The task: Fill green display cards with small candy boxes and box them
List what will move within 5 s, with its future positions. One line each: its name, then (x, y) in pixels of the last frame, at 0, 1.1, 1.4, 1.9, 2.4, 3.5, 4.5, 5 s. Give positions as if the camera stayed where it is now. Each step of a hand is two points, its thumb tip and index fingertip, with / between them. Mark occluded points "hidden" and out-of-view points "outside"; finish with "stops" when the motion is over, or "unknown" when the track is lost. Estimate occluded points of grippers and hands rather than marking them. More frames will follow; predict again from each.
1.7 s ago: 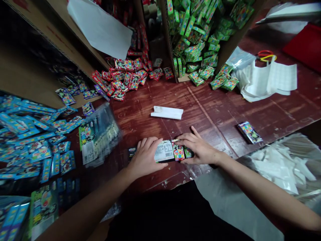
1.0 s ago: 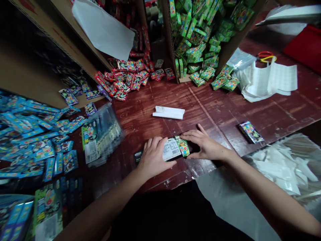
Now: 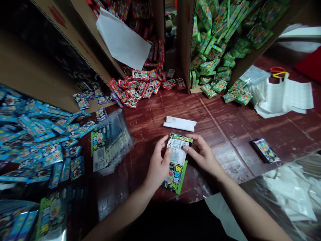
green display card in clear sleeve: (176, 167) (164, 167) (164, 168) (167, 168) (172, 169) (171, 170) (169, 141) (189, 185)
left hand: (170, 148)/(168, 136) (152, 142)/(152, 137) (154, 142)/(158, 142) (161, 147)/(163, 146) (170, 147)/(170, 147) (168, 148)/(171, 147) (152, 149)/(140, 131) (180, 170)/(174, 156)
right hand: (187, 148)/(186, 138) (169, 145)/(169, 142) (167, 146)/(164, 143) (173, 146)/(171, 147) (171, 117)/(170, 113) (176, 144)/(169, 129) (204, 162)/(219, 144) (203, 170)/(219, 148)

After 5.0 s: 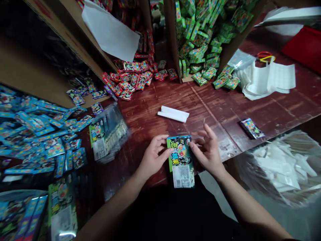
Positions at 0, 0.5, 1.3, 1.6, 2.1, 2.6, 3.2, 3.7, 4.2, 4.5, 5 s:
green display card in clear sleeve: (181, 161) (182, 164) (187, 165) (188, 168) (176, 167) (165, 168) stops
stack of filled green display cards: (62, 210) (62, 210) (62, 210) (62, 210) (62, 210) (76, 214) (88, 213) (74, 221) outside outside outside
left hand: (172, 149)/(167, 138) (175, 144)/(174, 138) (185, 150)/(185, 145) (185, 150)/(186, 146) (160, 171)/(156, 154) outside outside outside outside outside outside
right hand: (192, 145)/(205, 125) (193, 147)/(205, 124) (207, 142)/(205, 127) (193, 149)/(193, 146) (179, 141)/(177, 138) (47, 206)/(47, 197) (92, 204)/(72, 207) (78, 216)/(58, 217) (22, 240)/outside outside (50, 239)/outside

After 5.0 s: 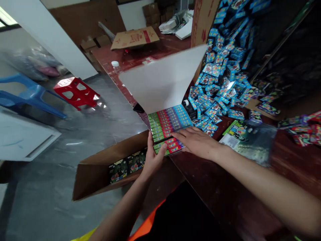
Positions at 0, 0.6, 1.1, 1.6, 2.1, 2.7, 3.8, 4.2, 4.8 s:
green printed display box with white interior: (170, 127) (172, 131) (179, 137) (180, 138) (175, 129) (175, 127) (163, 120) (163, 118) (164, 126)
left hand: (164, 144)/(152, 132) (142, 97)/(151, 93) (173, 132)/(174, 115) (175, 130)/(178, 117) (168, 151)/(176, 131) (168, 148)/(174, 133) (166, 140)/(167, 124) (163, 136)/(164, 121) (180, 109)/(189, 103)
right hand: (183, 148)/(174, 136) (200, 127)/(193, 113) (192, 153)/(185, 123) (199, 133)/(189, 128) (196, 140)/(186, 132) (192, 142)/(182, 136) (188, 119)/(195, 106) (191, 119)/(198, 112) (194, 131)/(195, 127)

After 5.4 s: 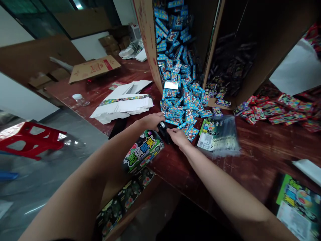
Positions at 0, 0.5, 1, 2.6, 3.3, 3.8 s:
green printed display box with white interior: (142, 151) (142, 151) (142, 151) (134, 153) (133, 165) (133, 173)
left hand: (157, 130)/(164, 123) (157, 130)/(164, 123) (154, 128)/(160, 114) (120, 168)/(126, 164) unknown
right hand: (168, 128)/(169, 132) (171, 136)/(172, 140) unknown

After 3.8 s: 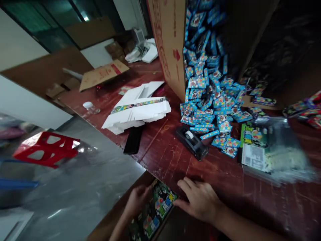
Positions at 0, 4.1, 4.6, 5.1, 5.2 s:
left hand: (154, 180)/(153, 188) (265, 219)/(221, 181) outside/(273, 204) outside outside

